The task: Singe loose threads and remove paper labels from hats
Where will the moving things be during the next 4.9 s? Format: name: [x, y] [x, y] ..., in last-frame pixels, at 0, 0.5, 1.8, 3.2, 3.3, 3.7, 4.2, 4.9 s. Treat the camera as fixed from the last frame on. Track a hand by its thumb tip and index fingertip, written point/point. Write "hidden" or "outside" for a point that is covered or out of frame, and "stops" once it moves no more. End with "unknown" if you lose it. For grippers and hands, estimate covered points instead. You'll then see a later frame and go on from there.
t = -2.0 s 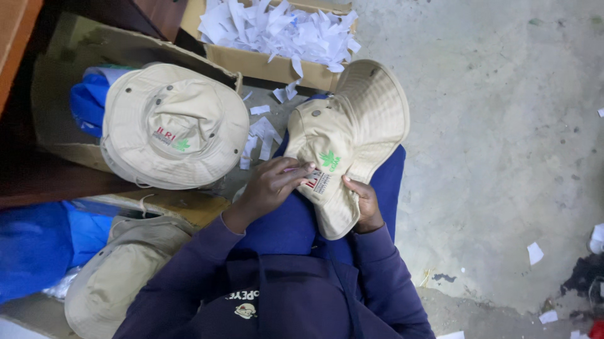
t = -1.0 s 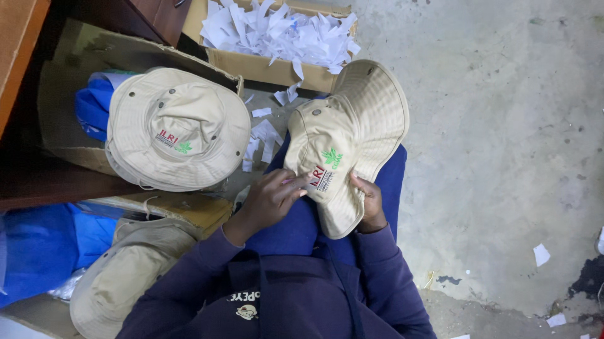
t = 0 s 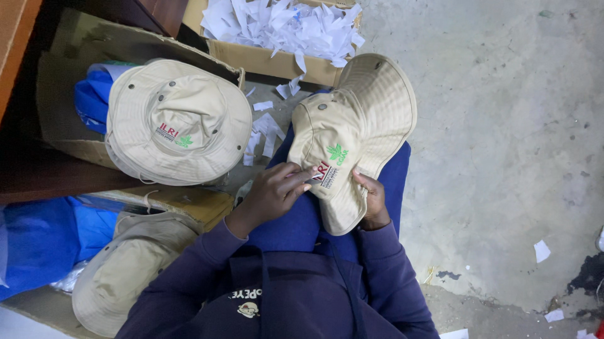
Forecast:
right hand: [356, 175]/[338, 170] [353, 173]/[333, 167] [354, 173]/[334, 166] [370, 167]/[352, 164] [372, 167]/[354, 165] stops

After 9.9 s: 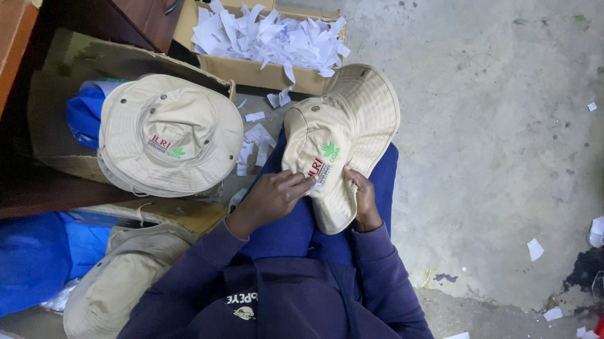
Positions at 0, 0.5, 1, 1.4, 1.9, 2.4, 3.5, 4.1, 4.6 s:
small pink thread snips: [311, 187] [311, 186] [299, 167] [312, 173] stops
left hand: [310, 197]/[314, 189] [305, 196]/[314, 189] [310, 179]/[312, 148] [315, 182]/[321, 165] [317, 183]/[322, 169] [310, 180]/[321, 171] [316, 183]/[321, 170] stops
right hand: [357, 169]/[344, 173] [352, 173]/[340, 171] [348, 178]/[336, 170] [336, 183]/[335, 162] [336, 182]/[337, 162] [335, 182]/[335, 163] [333, 184]/[333, 164] [340, 185]/[342, 168] [334, 182]/[336, 165]

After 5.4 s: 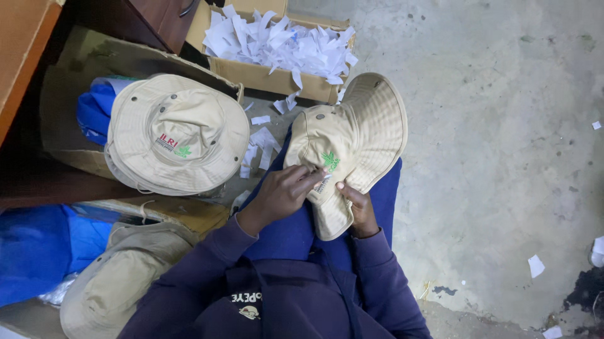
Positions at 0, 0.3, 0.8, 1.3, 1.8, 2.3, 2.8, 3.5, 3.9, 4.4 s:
beige bucket hat with embroidered logo: [344, 151] [343, 147] [341, 148] [332, 158] [331, 155] [335, 157] [334, 158] [338, 153] stops
small pink thread snips: [320, 179] [323, 241] [208, 203] [320, 171] [311, 168] hidden hidden hidden [303, 157] [300, 157]
white backing paper: hidden hidden [326, 173] [334, 181] [330, 177] [339, 182] [338, 183] [306, 156] [302, 177] [307, 172]
left hand: [319, 191]/[327, 183] [330, 262]/[325, 246] [240, 186]/[249, 167] [317, 176]/[322, 173] [320, 175]/[321, 172] [329, 179]/[339, 174] [339, 185]/[340, 181] [300, 160]/[314, 143] [305, 174]/[303, 166] [308, 169]/[307, 169]
right hand: [337, 190]/[338, 172] [337, 193]/[339, 176] [317, 213]/[312, 198] [330, 202]/[333, 195] [339, 186]/[344, 181] [340, 185]/[353, 175] [332, 189]/[333, 183] [335, 185]/[336, 176] [306, 178]/[305, 164] [315, 173]/[314, 161]

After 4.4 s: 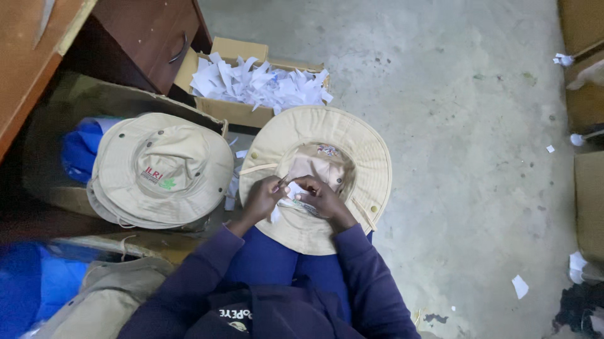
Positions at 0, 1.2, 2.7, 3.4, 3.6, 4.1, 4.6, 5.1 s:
small pink thread snips: [280, 185] [289, 190] [298, 204] [294, 202] [295, 201] [298, 201] [300, 200] [315, 204]
white backing paper: [287, 198] [277, 217] hidden [280, 226] [280, 226] [283, 232] [290, 230] [300, 235]
left hand: [289, 196]/[287, 195] [291, 203]/[289, 201] [297, 222]/[297, 218] [295, 215]/[292, 207] [293, 219]/[292, 218] [295, 215]/[304, 209] [296, 213]/[301, 211] [312, 216]/[320, 206]
right hand: [295, 198]/[293, 187] [304, 197]/[295, 191] [293, 186]/[291, 189] [293, 185]/[296, 192] [289, 179]/[291, 185] [313, 172]/[308, 171] [318, 200]/[327, 205] [330, 199]/[329, 203]

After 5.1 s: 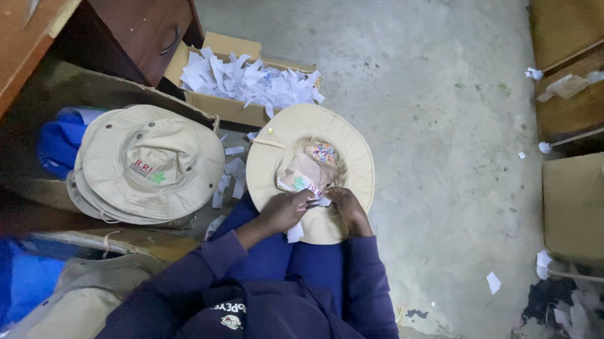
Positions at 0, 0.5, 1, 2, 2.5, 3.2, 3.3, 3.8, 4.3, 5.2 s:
beige bucket hat with embroidered logo: [311, 173] [310, 175] [310, 175] [308, 178] [306, 175] [308, 174] [307, 173] [322, 159] [316, 162] [317, 155]
small pink thread snips: [311, 201] [319, 197] [320, 199] [308, 192] [312, 199] [316, 199] [316, 208] [307, 261] [296, 160] [285, 150]
white backing paper: [295, 231] [308, 226] [309, 224] [302, 217] [300, 221] [301, 220] [298, 221] [288, 269] [315, 175] [298, 166]
left hand: [307, 213]/[316, 203] [316, 208]/[318, 202] [317, 210]/[317, 205] [314, 202]/[313, 199] [307, 206]/[313, 203] [312, 207]/[314, 204] [311, 211]/[313, 208] [307, 264]/[304, 265] [313, 152]/[312, 156] [303, 153]/[301, 155]
right hand: [325, 197]/[323, 201] [328, 199]/[322, 192] [320, 205]/[318, 208] [332, 177]/[330, 178] [317, 195]/[312, 190] [308, 191]/[310, 197] [306, 190]/[308, 196] [305, 173]/[309, 176] [328, 167]/[322, 166] [305, 179]/[328, 146]

